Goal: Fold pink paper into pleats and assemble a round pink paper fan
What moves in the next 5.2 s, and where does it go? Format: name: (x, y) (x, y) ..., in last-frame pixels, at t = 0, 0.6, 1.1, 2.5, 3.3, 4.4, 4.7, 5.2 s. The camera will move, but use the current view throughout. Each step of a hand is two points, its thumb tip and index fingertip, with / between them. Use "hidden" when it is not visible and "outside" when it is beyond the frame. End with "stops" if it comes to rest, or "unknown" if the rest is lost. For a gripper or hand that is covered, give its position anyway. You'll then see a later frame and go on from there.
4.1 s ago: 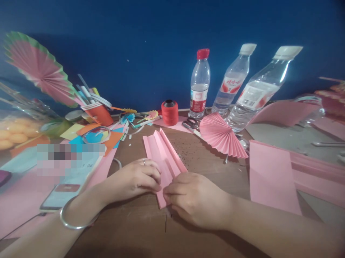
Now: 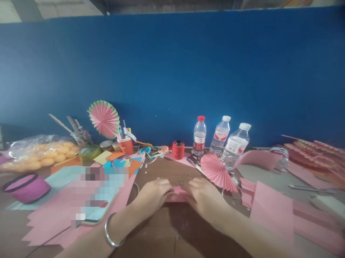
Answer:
pink paper sheet with pleats: (177, 194) (167, 198) (178, 210) (178, 215) (179, 211) (176, 193) (185, 198) (190, 194)
left hand: (172, 191)/(172, 198) (158, 183)/(157, 188) (167, 195)/(169, 197) (155, 209)/(171, 200) (162, 197)/(166, 196) (165, 211)/(165, 215) (162, 216)/(165, 220) (162, 237)/(163, 231)
right hand: (186, 192)/(187, 195) (204, 175)/(205, 181) (185, 193)/(185, 197) (186, 198)/(185, 201) (194, 199)/(193, 199) (182, 206)/(183, 209) (195, 203)/(196, 207) (178, 208)/(182, 215)

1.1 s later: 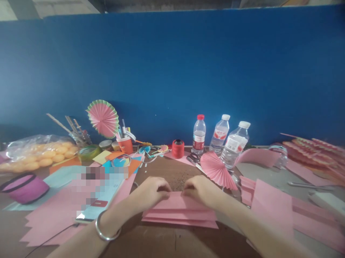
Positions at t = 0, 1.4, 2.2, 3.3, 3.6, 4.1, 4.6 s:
pink paper sheet with pleats: (178, 209) (179, 213) (179, 210) (177, 192) (185, 197) (190, 193) (190, 193)
left hand: (167, 194)/(169, 196) (155, 208)/(171, 199) (162, 196)/(166, 195) (165, 211)/(166, 214) (162, 215)/(165, 219) (162, 236)/(163, 230) (167, 242)/(172, 219)
right hand: (185, 192)/(185, 196) (186, 197)/(185, 200) (194, 198)/(193, 198) (182, 204)/(183, 208) (196, 202)/(197, 206) (178, 207)/(182, 214) (183, 209)/(180, 215)

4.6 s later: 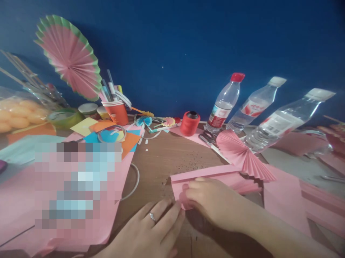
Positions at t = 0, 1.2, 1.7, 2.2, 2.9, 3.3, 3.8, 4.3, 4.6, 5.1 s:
pink paper sheet with pleats: (208, 183) (207, 197) (208, 197) (208, 197) (197, 193) (193, 192) (192, 189) (192, 189) (191, 190) (190, 188)
left hand: (178, 246)/(183, 216) (168, 222)/(175, 220) (166, 212)/(173, 216) (161, 214)/(172, 220) (150, 217)/(166, 203) (168, 170)/(169, 165) (171, 178)/(168, 157) (173, 177)/(170, 162) (174, 186)/(167, 164) (177, 181)/(176, 154)
right hand: (197, 203)/(193, 209) (200, 213)/(203, 222) (208, 215)/(203, 218) (207, 219)/(205, 224) (195, 202)/(198, 206) (190, 207)/(182, 202) (194, 217)/(195, 226) (194, 215)/(197, 228) (194, 219)/(194, 226) (186, 227)/(181, 216)

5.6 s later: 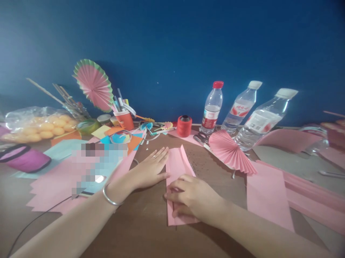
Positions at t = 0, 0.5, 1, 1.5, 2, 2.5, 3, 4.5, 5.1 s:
pink paper sheet with pleats: (180, 179) (179, 178) (180, 179) (179, 180) (179, 180) (180, 180) (179, 180) (180, 182) (175, 166)
right hand: (171, 215)/(166, 199) (170, 216)/(166, 198) (171, 226)/(165, 206) (176, 219)/(163, 216) (172, 219)/(163, 215) (172, 219)/(174, 223) (166, 220)/(168, 221) (169, 233)/(175, 229) (188, 180)/(186, 182)

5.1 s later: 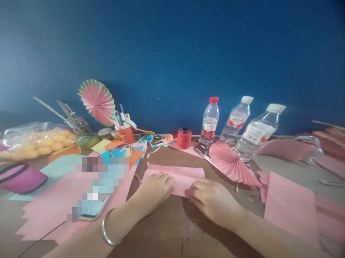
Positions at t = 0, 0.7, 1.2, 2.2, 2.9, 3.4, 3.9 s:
left hand: (171, 187)/(169, 189) (177, 196)/(183, 192) (176, 197)/(183, 195) (177, 194)/(183, 192) (177, 195)/(184, 194) (176, 197)/(181, 200) (167, 210)/(186, 196)
right hand: (192, 196)/(190, 198) (194, 191)/(191, 192) (194, 193)/(192, 194) (194, 189)/(195, 192) (195, 191)/(197, 192) (196, 191)/(194, 193) (191, 192)/(196, 193)

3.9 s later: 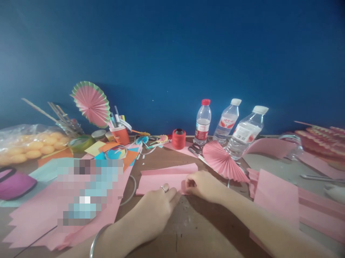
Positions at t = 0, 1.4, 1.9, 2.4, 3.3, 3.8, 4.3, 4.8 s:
pink paper sheet with pleats: (169, 179) (169, 178) (169, 182) (170, 180) (193, 209) (180, 190) (188, 203) (185, 200)
left hand: (162, 209)/(181, 195) (171, 202)/(180, 194) (138, 199)/(143, 201) (148, 193)/(153, 198) (183, 195)/(182, 198) (166, 184)/(168, 186) (163, 193)/(167, 192) (165, 188)/(171, 189)
right hand: (186, 190)/(191, 192) (184, 193)/(184, 196) (199, 194)/(200, 193) (192, 199)/(186, 193) (197, 196)/(203, 200) (197, 182)/(197, 183) (203, 188)/(204, 191) (199, 186)/(194, 185)

